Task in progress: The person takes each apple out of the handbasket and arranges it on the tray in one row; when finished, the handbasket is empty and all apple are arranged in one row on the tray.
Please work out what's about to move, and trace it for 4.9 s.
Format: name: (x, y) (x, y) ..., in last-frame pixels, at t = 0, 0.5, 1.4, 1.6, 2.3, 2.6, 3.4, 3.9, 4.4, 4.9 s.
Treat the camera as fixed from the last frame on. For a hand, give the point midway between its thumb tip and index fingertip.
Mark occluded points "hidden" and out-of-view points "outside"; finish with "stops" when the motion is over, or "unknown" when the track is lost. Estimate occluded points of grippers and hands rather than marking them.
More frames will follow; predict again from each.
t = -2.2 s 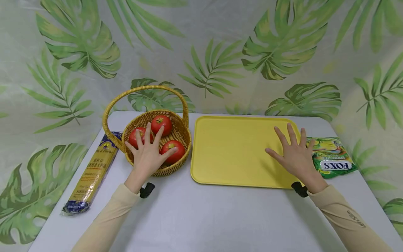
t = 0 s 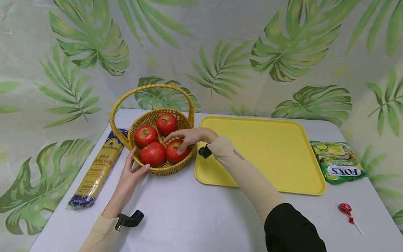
red apple: (177, 152) (177, 152) (178, 141) (185, 138) (216, 135) (217, 139) (214, 144) stops
right hand: (174, 147) (175, 153) (176, 139) (185, 135) (215, 132) (216, 137) (214, 137) (198, 130) (167, 148) (159, 155)

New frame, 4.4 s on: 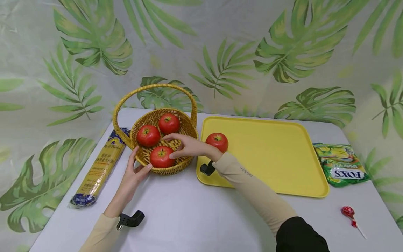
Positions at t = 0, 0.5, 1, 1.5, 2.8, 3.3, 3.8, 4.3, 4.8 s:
red apple: (162, 157) (162, 157) (162, 157) (163, 147) (243, 136) (247, 147) stops
right hand: (169, 148) (161, 155) (161, 157) (164, 145) (243, 131) (246, 142) (246, 142) (245, 133) (205, 132)

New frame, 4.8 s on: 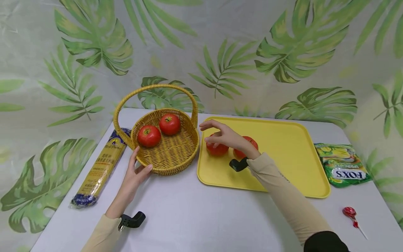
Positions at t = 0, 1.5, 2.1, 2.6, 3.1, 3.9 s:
red apple: (170, 125) (169, 124) (168, 125) (167, 124) (172, 129) (222, 128)
right hand: (205, 133) (172, 120) (171, 121) (170, 119) (175, 123) (226, 122)

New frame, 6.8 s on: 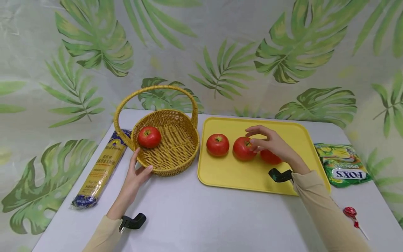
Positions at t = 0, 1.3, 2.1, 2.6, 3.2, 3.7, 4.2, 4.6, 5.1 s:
red apple: (149, 137) (149, 137) (149, 137) (151, 138) (156, 137) (172, 134) (203, 131) (229, 130) (266, 132)
right hand: (250, 136) (160, 130) (152, 134) (153, 135) (158, 132) (175, 128) (207, 126) (233, 125) (271, 127)

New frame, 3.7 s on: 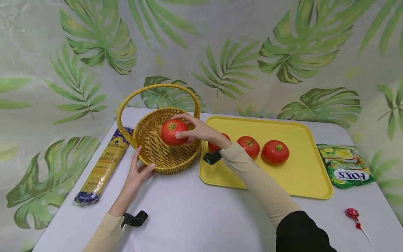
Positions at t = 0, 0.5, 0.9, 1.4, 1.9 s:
red apple: (174, 132) (205, 130) (231, 129) (268, 132) (298, 138)
right hand: (178, 127) (209, 125) (235, 125) (274, 126) (303, 132)

